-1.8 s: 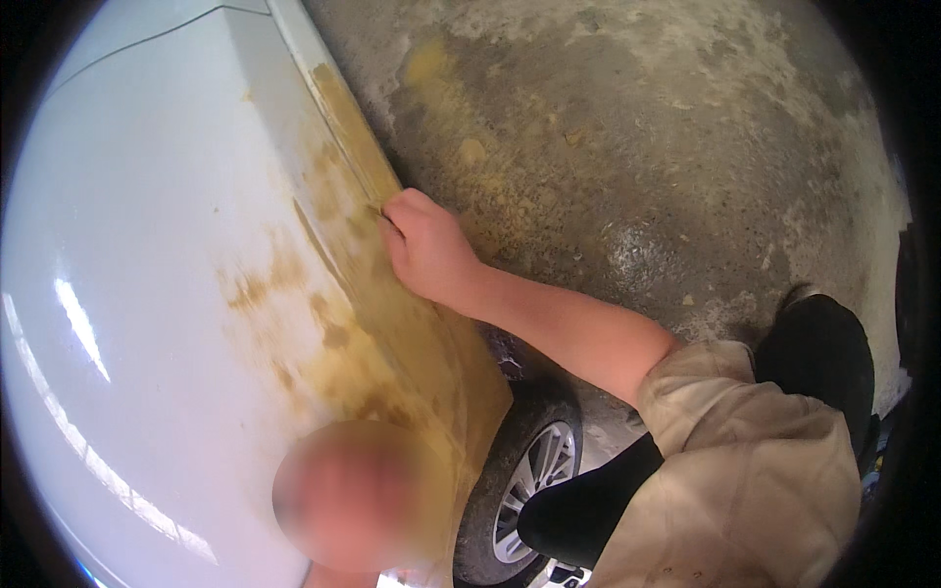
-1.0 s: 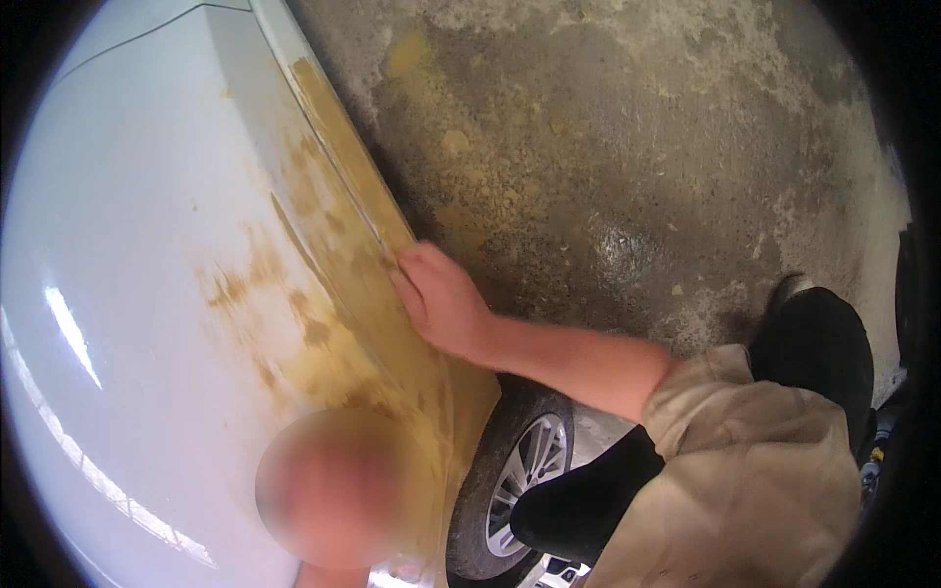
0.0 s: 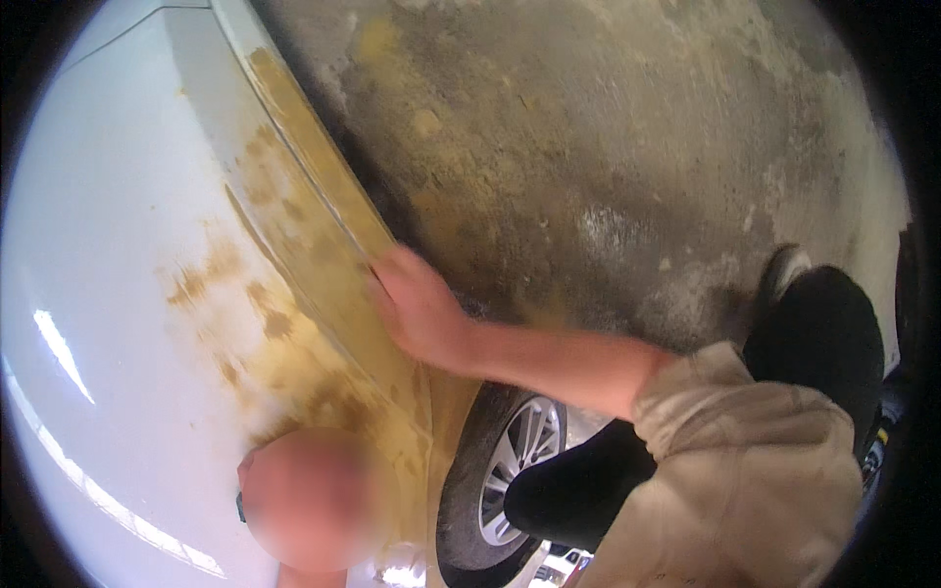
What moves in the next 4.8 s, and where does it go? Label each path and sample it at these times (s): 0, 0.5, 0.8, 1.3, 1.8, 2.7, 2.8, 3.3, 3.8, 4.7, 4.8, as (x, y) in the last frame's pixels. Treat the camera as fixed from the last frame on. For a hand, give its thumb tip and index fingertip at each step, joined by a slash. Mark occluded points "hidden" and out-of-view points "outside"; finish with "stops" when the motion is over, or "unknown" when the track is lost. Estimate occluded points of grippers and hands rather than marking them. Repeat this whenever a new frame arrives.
dark blue-grey rag: (315, 479) (313, 478) (314, 475) (323, 468) (320, 457) (316, 455) (308, 450) (288, 425) (301, 454) hidden hidden
sandpaper-wrapped sanding block: (376, 275) (346, 237) (414, 335) (438, 403) (440, 293) (457, 363) (460, 378) (461, 454) (480, 376) (436, 329) (433, 351)
left hand: (350, 459)/(334, 454) (348, 460)/(329, 455) (349, 458)/(332, 455) (343, 455)/(327, 450) (340, 448)/(328, 453) (326, 440)/(316, 445) (319, 433)/(307, 441) (309, 407)/(295, 412) (342, 435)/(328, 434) (342, 493)/(336, 498) (341, 492)/(334, 495)
right hand: (371, 285)/(357, 254) (373, 282)/(358, 251) (404, 329)/(387, 288) (439, 403)/(427, 373) (438, 302)/(408, 280) (441, 363)/(409, 315) (444, 383)/(414, 326) (446, 454)/(431, 383) (462, 382)/(461, 355) (421, 347)/(426, 328) (419, 360)/(424, 346)

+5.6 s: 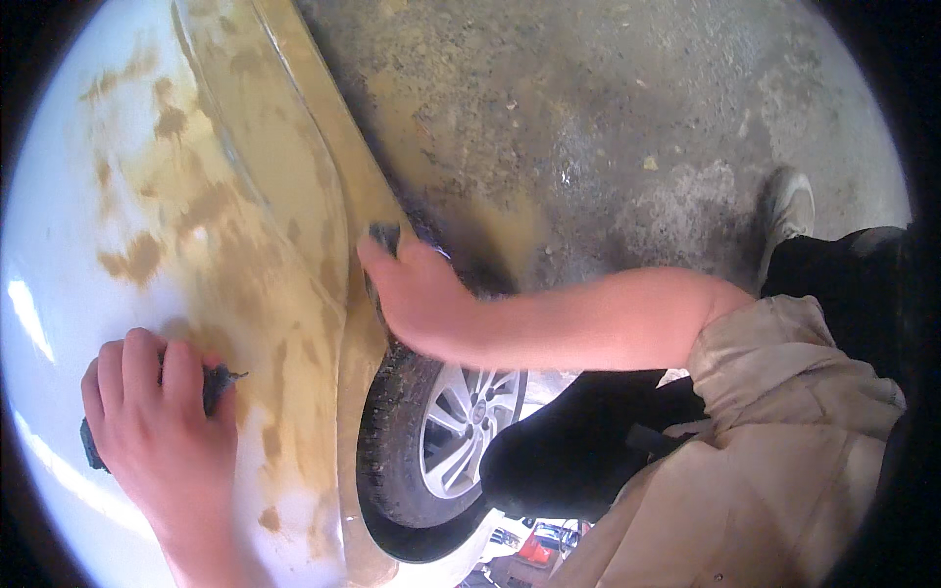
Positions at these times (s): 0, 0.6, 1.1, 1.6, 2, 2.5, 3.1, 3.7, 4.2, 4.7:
dark blue-grey rag: (184, 397) (185, 390) (186, 376) (231, 245) (573, 305) (722, 349) outside outside (663, 558) (682, 552)
sandpaper-wrapped sanding block: (384, 250) (368, 254) (382, 277) (457, 191) outside (282, 456) outside hidden hidden hidden
white rear car door: (71, 250) (71, 250) (71, 250) (71, 250) (71, 250) (71, 250) (144, 522) hidden hidden hidden
left hand: (197, 367)/(183, 374) (197, 363)/(183, 369) (202, 361)/(180, 354) (318, 250)/(299, 233) (591, 309)/(559, 300) (737, 368)/(724, 341) outside outside/(653, 583) (664, 561)/(662, 554) (684, 557)/(680, 549)
right hand: (354, 247)/(363, 270) (352, 274)/(375, 298) (365, 291)/(379, 309) (431, 179)/(415, 189) unknown

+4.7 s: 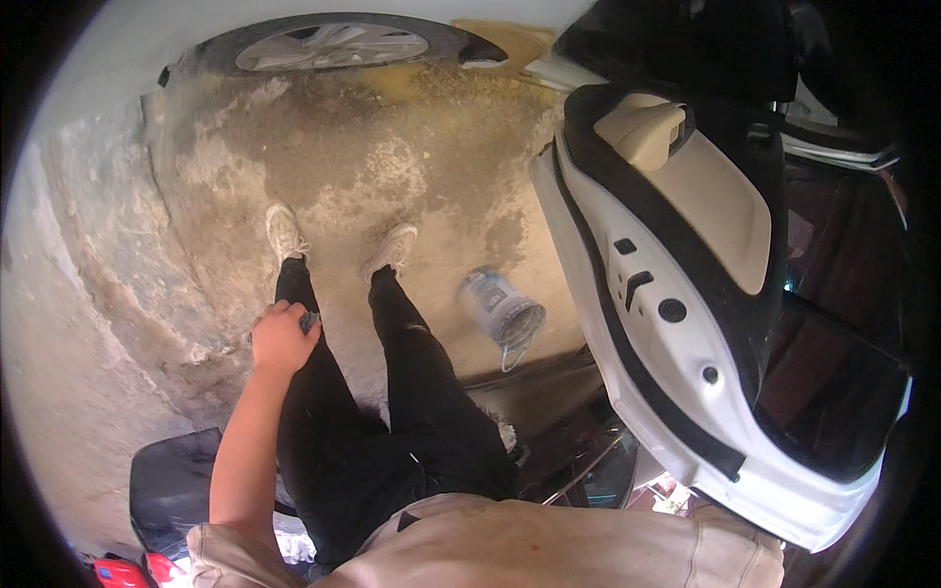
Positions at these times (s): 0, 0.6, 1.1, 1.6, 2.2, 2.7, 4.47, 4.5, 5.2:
dark blue-grey rag: (307, 322) (357, 329) (388, 336) (386, 333) (379, 322) (390, 315) (381, 348) (383, 348) (405, 331)
sandpaper-wrapped sanding block: hidden hidden hidden (548, 411) (460, 286) (467, 288) (491, 303) (494, 303) (525, 299)
white rear car door: (720, 287) (678, 322) (657, 354) (623, 262) stops
left hand: (312, 327)/(301, 321) (364, 335)/(350, 327) (395, 344)/(380, 333) (399, 336)/(381, 329) (379, 305)/(380, 309) (387, 309)/(391, 311) (378, 329)/(381, 338) (382, 330)/(384, 338) (418, 330)/(411, 338)
right hand: (685, 329)/(695, 316) (650, 372)/(658, 362) (616, 402)/(623, 395) (544, 411)/(552, 401) (454, 283)/(459, 258) (469, 286)/(465, 275) (492, 301)/(480, 292) (495, 302)/(484, 290) (528, 299)/(510, 285)

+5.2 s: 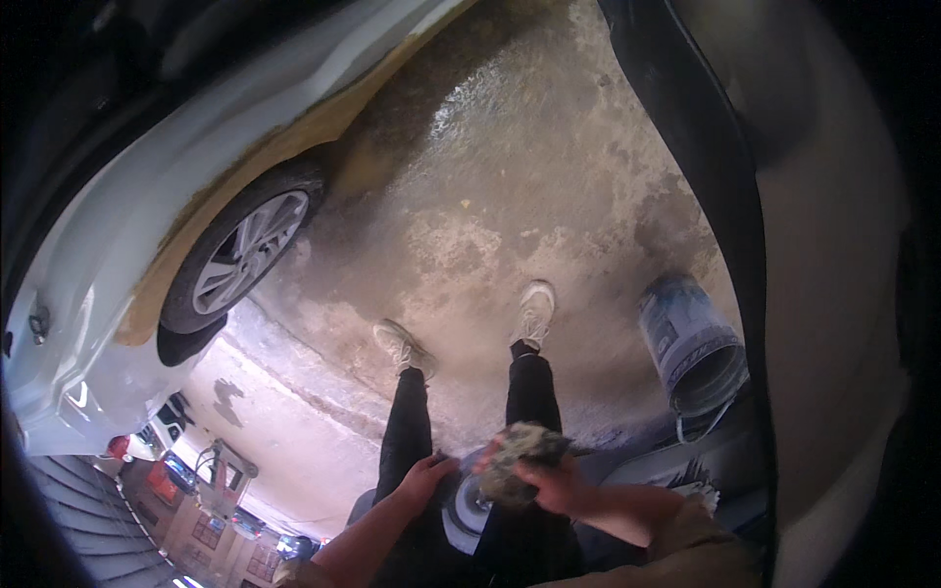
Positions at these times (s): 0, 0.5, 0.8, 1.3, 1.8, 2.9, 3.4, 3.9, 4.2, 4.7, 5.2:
dark blue-grey rag: (441, 462) (471, 467) (434, 467) (381, 476) (308, 475) (583, 537) (668, 431) (638, 283) (647, 291) (663, 304) (695, 360)
sandpaper-wrapped sanding block: (519, 462) (510, 444) (497, 426) (407, 423) (347, 477) (563, 545) (693, 413) hidden hidden hidden hidden
left hand: (454, 460)/(462, 462) (480, 480)/(487, 477) (447, 470)/(453, 473) (384, 465)/(393, 464) (297, 449)/(310, 455) (575, 550)/(574, 510) (701, 424)/(687, 399) (644, 297)/(641, 266) (638, 279)/(628, 266) (687, 293)/(668, 284) (709, 369)/(688, 343)
right hand: (512, 467)/(495, 440) (502, 452)/(499, 406) (488, 428)/(493, 389) (399, 414)/(401, 398) (328, 474)/(334, 461) (583, 552)/(591, 532) (628, 546)/(628, 534) (588, 517)/(588, 510) (583, 509)/(579, 504) (608, 519)/(605, 511) (622, 549)/(618, 537)

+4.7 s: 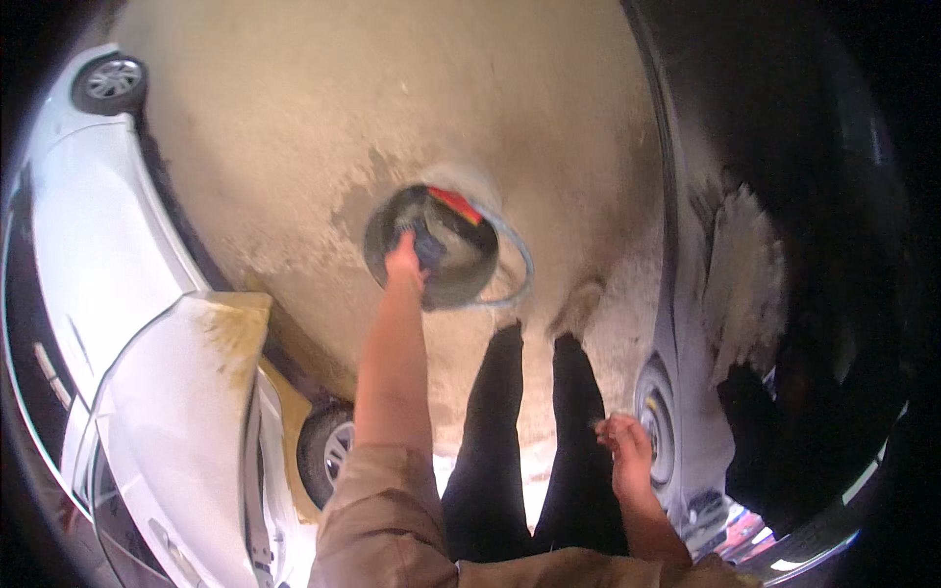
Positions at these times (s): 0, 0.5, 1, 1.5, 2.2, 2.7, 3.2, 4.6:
dark blue-grey rag: (425, 250) (438, 255) (572, 366) (625, 587) (472, 564) (379, 564) (331, 577) (303, 520)
sandpaper-wrapped sanding block: hidden hidden hidden hidden (500, 571) (540, 515) (544, 488) (306, 487)
left hand: (406, 231)/(410, 240) (436, 248)/(427, 257) (586, 375)/(567, 335) outside/(639, 565) (473, 563)/(462, 564) (384, 567)/(375, 563) (338, 578)/(328, 577) (309, 518)/(301, 515)
right hand: (619, 427)/(610, 420) (641, 462)/(628, 448) (627, 428)/(620, 413) (592, 482)/(592, 459) (519, 578)/(525, 574) (551, 521)/(553, 515) (546, 493)/(549, 489) (311, 503)/(307, 486)

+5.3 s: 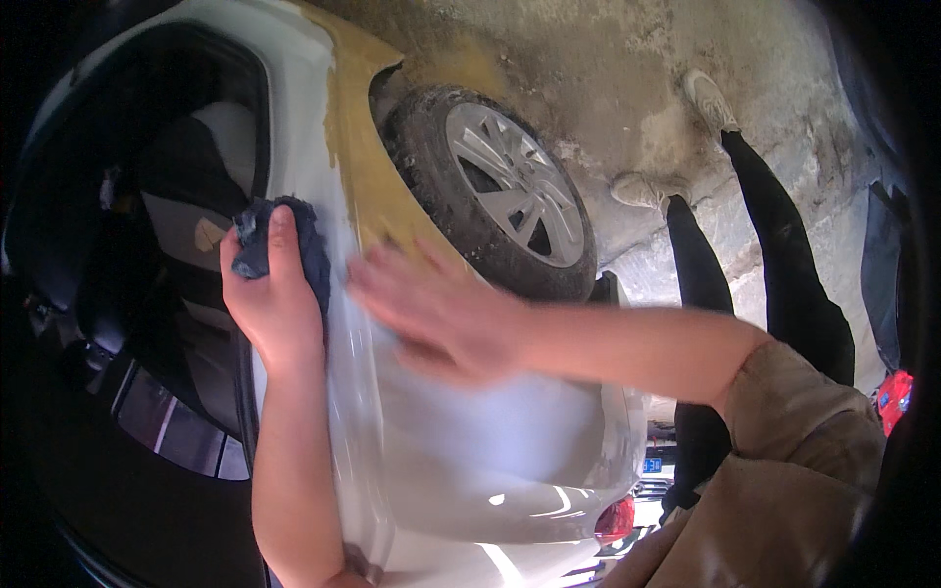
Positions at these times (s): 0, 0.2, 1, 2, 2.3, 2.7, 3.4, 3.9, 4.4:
dark blue-grey rag: (279, 245) (282, 235) (306, 220) (295, 222) (297, 213) (296, 209) (296, 197) (297, 192) (296, 187)
sandpaper-wrapped sanding block: (359, 246) (364, 259) (385, 275) (401, 283) (432, 335) (441, 329) (404, 238) (484, 334) hidden
left hand: (278, 210)/(272, 218) (277, 198)/(273, 209) (315, 194)/(282, 200) (304, 196)/(278, 204) (301, 190)/(275, 197) (302, 183)/(273, 190) (307, 175)/(275, 182) (306, 168)/(275, 174) (305, 162)/(274, 168)
right hand: (391, 341)/(352, 267) (387, 337)/(351, 259) (387, 336)/(362, 242) (401, 357)/(374, 242) (421, 389)/(390, 279) (433, 395)/(404, 281) (410, 356)/(409, 222) (459, 404)/(451, 282) unknown

